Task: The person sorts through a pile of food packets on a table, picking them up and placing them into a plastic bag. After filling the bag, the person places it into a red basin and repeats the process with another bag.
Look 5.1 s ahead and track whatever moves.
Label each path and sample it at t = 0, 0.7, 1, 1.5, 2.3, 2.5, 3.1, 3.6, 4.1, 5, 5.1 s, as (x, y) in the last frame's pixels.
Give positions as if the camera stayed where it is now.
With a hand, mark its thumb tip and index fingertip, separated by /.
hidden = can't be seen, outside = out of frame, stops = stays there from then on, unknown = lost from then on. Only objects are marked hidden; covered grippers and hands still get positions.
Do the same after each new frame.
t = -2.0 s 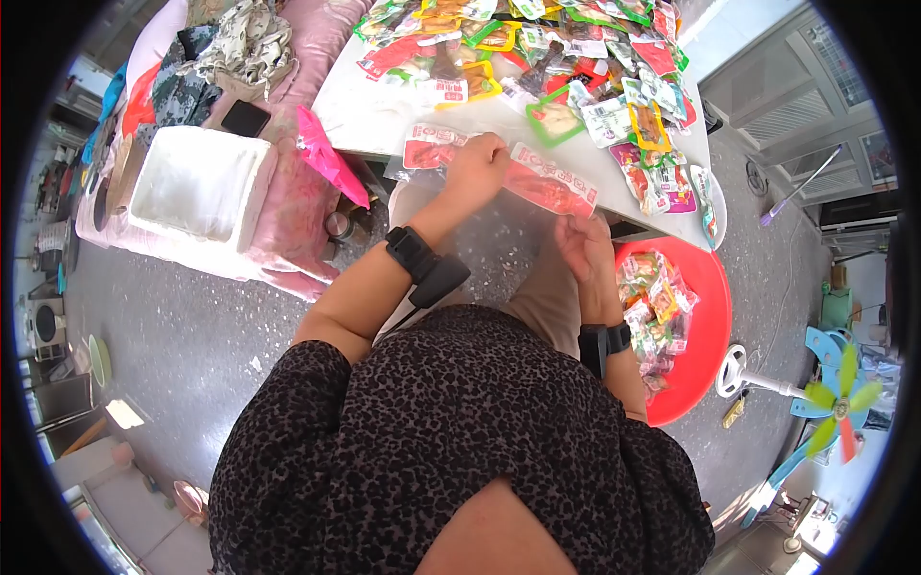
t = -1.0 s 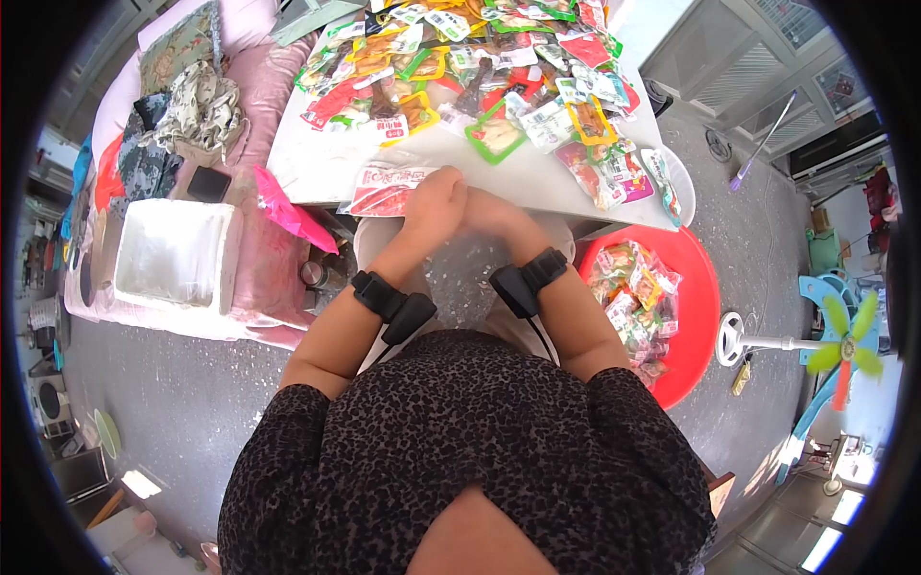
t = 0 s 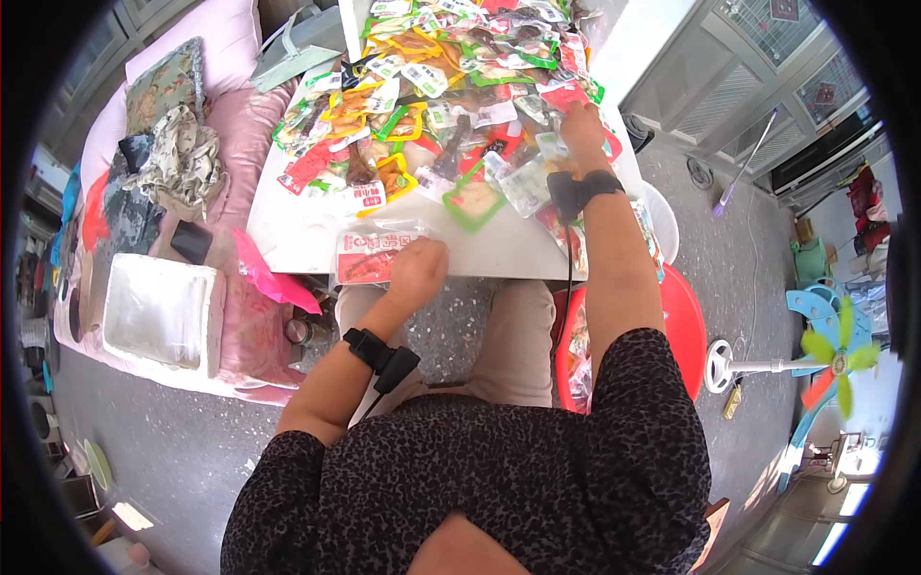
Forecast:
clear plastic zip bag: (377, 253) (370, 259) (367, 262) (358, 265) (360, 262) (356, 263) (366, 267) (373, 265) (376, 261) (445, 310) (459, 319)
red snack packet: (371, 256) (365, 262) (362, 266) (356, 269) (356, 264) (351, 267) (360, 267) hidden hidden hidden hidden
red snack packet: (566, 98) (553, 139) (528, 194) (474, 250) (462, 254) (475, 259) (472, 306) (391, 259) (382, 264) (452, 317) (474, 328)
left hand: (444, 254)/(439, 256) (441, 255)/(437, 253) (437, 256)/(433, 254) (437, 257)/(436, 252) (431, 258)/(429, 256) (424, 272)/(421, 266) (436, 284)/(430, 280) (440, 291)/(436, 282) (418, 309)/(427, 292) (405, 276)/(416, 271) (408, 286)/(422, 283)
right hand: (571, 119)/(575, 109) (600, 143)/(596, 143) (574, 188)/(568, 190) (479, 211)/(474, 205) (487, 276)/(492, 258) (516, 264)/(512, 260) (507, 293)/(504, 292) (448, 262)/(442, 257) (466, 267)/(465, 257) (506, 292)/(502, 289) (518, 309)/(513, 306)

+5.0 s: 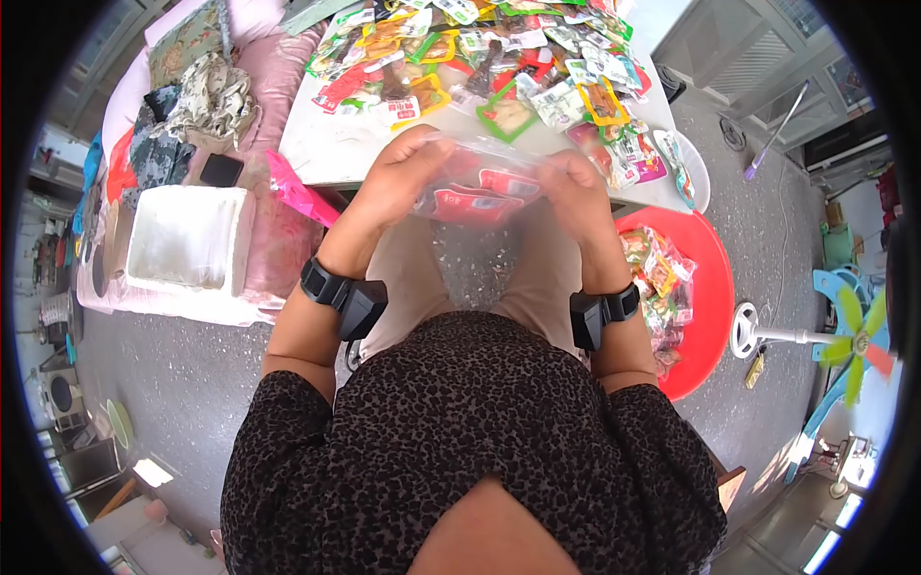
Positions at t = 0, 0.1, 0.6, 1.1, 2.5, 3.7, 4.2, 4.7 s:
clear plastic zip bag: (479, 184) (493, 193) (545, 219) (558, 260) (643, 284) hidden hidden hidden
red snack packet: (486, 183) (505, 194) (557, 225) hidden hidden hidden hidden hidden
left hand: (440, 144)/(451, 145) (443, 156)/(456, 158) (493, 187)/(508, 185) (550, 233)/(556, 237) (444, 220)/(448, 222) (324, 195)/(325, 190) (206, 246)/(196, 247) (179, 239)/(181, 241)
right hand: (539, 171)/(535, 169) (551, 185)/(546, 184) (589, 205)/(585, 207) (582, 274)/(579, 266) (653, 293)/(652, 294) (543, 219)/(542, 207) (533, 221)/(531, 213) (532, 222)/(530, 215)

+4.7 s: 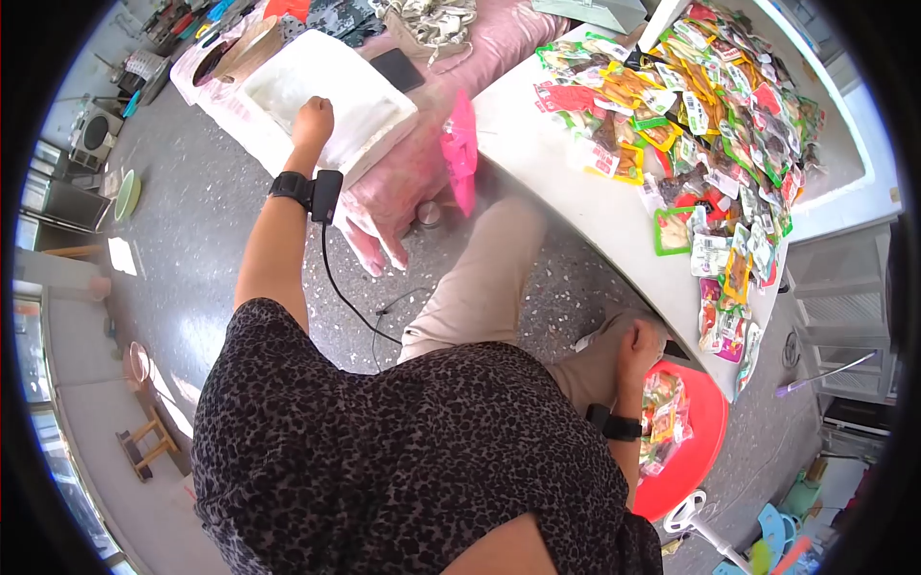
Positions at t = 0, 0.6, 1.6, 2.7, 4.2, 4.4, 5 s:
clear plastic zip bag: (324, 93) (554, 165) (595, 216) (576, 210) (576, 194) stops
yellow snack packet: (737, 269) (737, 269) (737, 269) (737, 269) (715, 246) (689, 242) (671, 258)
left hand: (325, 100)/(324, 102) (544, 156)/(552, 167) (566, 198)/(564, 188) (611, 240)/(608, 243) (610, 236)/(603, 232) stops
right hand: (634, 332)/(637, 325) (607, 266)/(602, 255) (612, 235)/(610, 226) (628, 240)/(621, 239) (720, 262)/(738, 262) (698, 255)/(719, 247) (689, 239)/(711, 220)

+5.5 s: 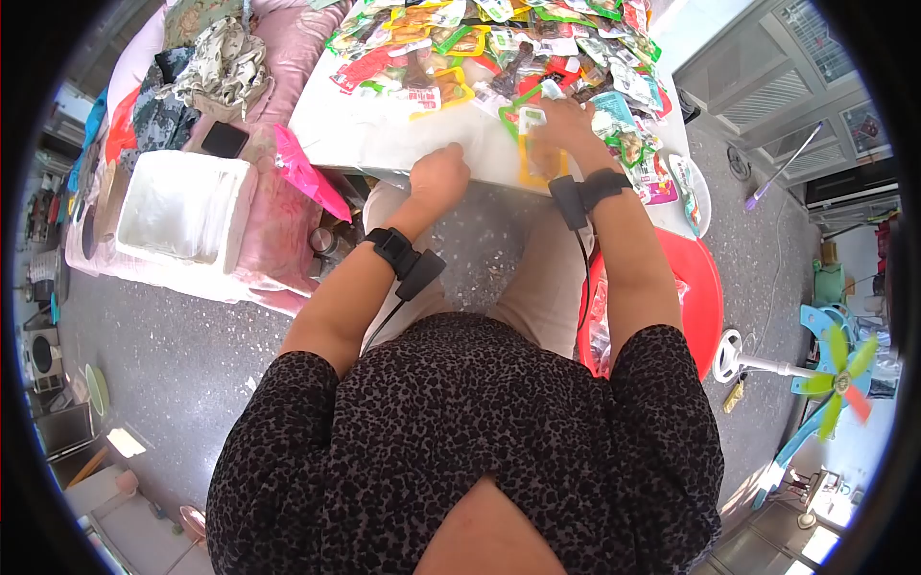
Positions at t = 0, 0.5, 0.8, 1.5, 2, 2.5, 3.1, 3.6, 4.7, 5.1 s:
clear plastic zip bag: (404, 149) (404, 148) (405, 151) (410, 152) (413, 157) (418, 161) (432, 130) (427, 130) (429, 127) (420, 126)
yellow snack packet: (540, 148) (535, 147) (550, 149) (534, 170) (510, 169) (450, 162) (431, 127) (426, 125) (429, 124) (418, 122)
green-edged snack packet: (515, 112) (515, 112) (515, 112) (515, 112) (515, 112) (515, 112) (515, 112) (521, 107) (504, 132) (504, 128)
left hand: (457, 163)/(454, 163) (460, 161)/(454, 162) (464, 161)/(457, 161) (473, 161)/(466, 159) (491, 170)/(483, 170) (491, 175)/(482, 172) (476, 163)/(470, 162) (474, 162)/(470, 163) (477, 168)/(473, 165) (482, 173)/(476, 167)
right hand: (538, 134)/(541, 109) (559, 121)/(563, 115) (589, 140)/(584, 137) (570, 163)/(567, 160) (543, 169)/(538, 166) (502, 176)/(501, 178) (497, 157)/(495, 147) (513, 131)/(521, 117) (505, 109)/(505, 104) (459, 80)/(462, 74)

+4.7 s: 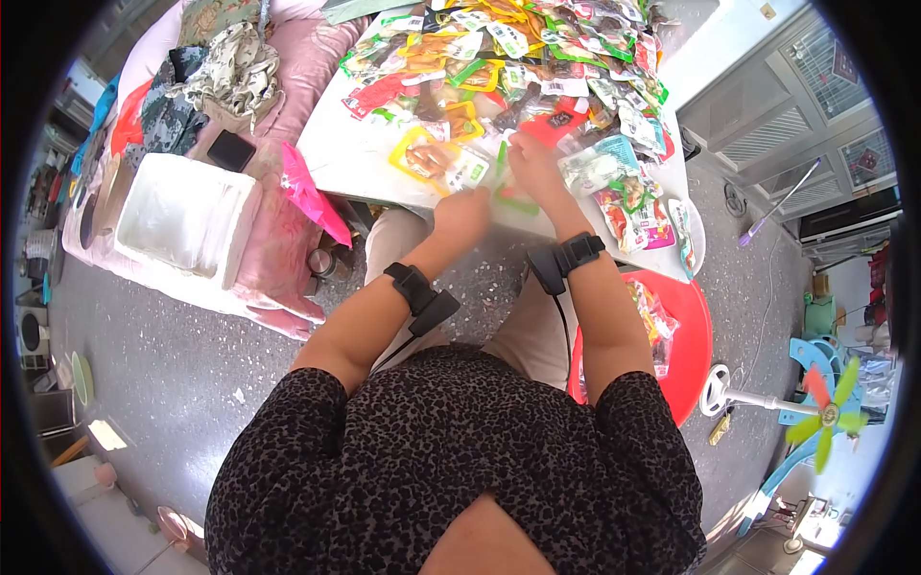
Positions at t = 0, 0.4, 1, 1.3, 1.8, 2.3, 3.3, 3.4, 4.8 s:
clear plastic zip bag: (439, 164) (430, 162) (434, 166) (433, 172) (433, 172) (433, 172) (437, 170) (439, 169) (420, 166)
yellow snack packet: (439, 161) (428, 158) (434, 161) (433, 165) (433, 165) (433, 165) (436, 161) (438, 161) (414, 159)
green-edged snack packet: (515, 183) (516, 174) (517, 161) stops
yellow snack packet: (462, 121) (459, 113) (519, 129) (534, 200) (506, 229) (528, 225) (534, 231) (537, 231) (497, 185)
left hand: (482, 208)/(478, 204) (487, 214)/(481, 206) (482, 207)/(478, 205) (484, 196)/(482, 192) (504, 209)/(510, 197) (503, 201)/(506, 197) (483, 221)/(468, 209) (482, 220)/(468, 209) (495, 196)/(487, 195)
right hand: (515, 151)/(514, 145) (470, 116)/(474, 109) (566, 121)/(570, 114) (581, 164)/(582, 154) (537, 208)/(547, 185) (551, 234)/(555, 213) (559, 235)/(556, 226) (562, 236)/(558, 225) (520, 192)/(516, 177)

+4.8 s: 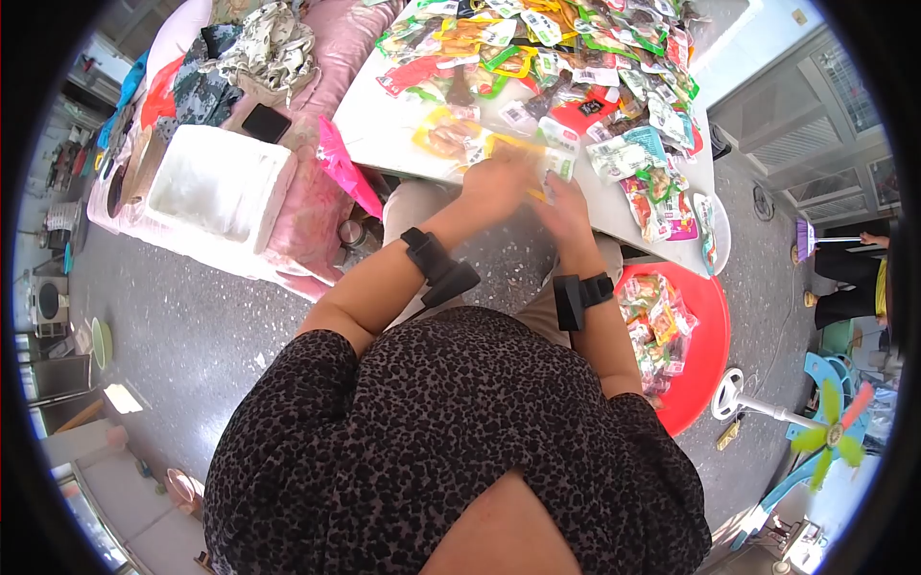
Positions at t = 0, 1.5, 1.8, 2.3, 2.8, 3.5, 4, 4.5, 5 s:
clear plastic zip bag: (453, 142) (464, 120) (464, 120) (464, 120) (464, 120) (460, 150) stops
yellow snack packet: (525, 164) (446, 127) (446, 127) (446, 127) (446, 127) (454, 145) (455, 144) (453, 144) hidden
yellow snack packet: hidden (458, 35) (458, 35) (473, 22) (543, 190) (584, 209) (556, 205) (546, 187) (498, 163)
left hand: (523, 175)/(516, 174) (505, 133)/(500, 124) (492, 65)/(491, 49) (501, 19)/(500, 12) (541, 181)/(540, 172) (518, 200)/(508, 179) (503, 183)/(497, 184) (500, 188)/(496, 184) (502, 197)/(497, 192)
right hand: (548, 174)/(545, 160) (557, 151)/(553, 154) (556, 156)/(551, 154) (576, 165)/(571, 161) (562, 196)/(563, 177) (612, 221)/(612, 207) (583, 206)/(577, 197) (571, 186)/(566, 179) (526, 181)/(519, 176)

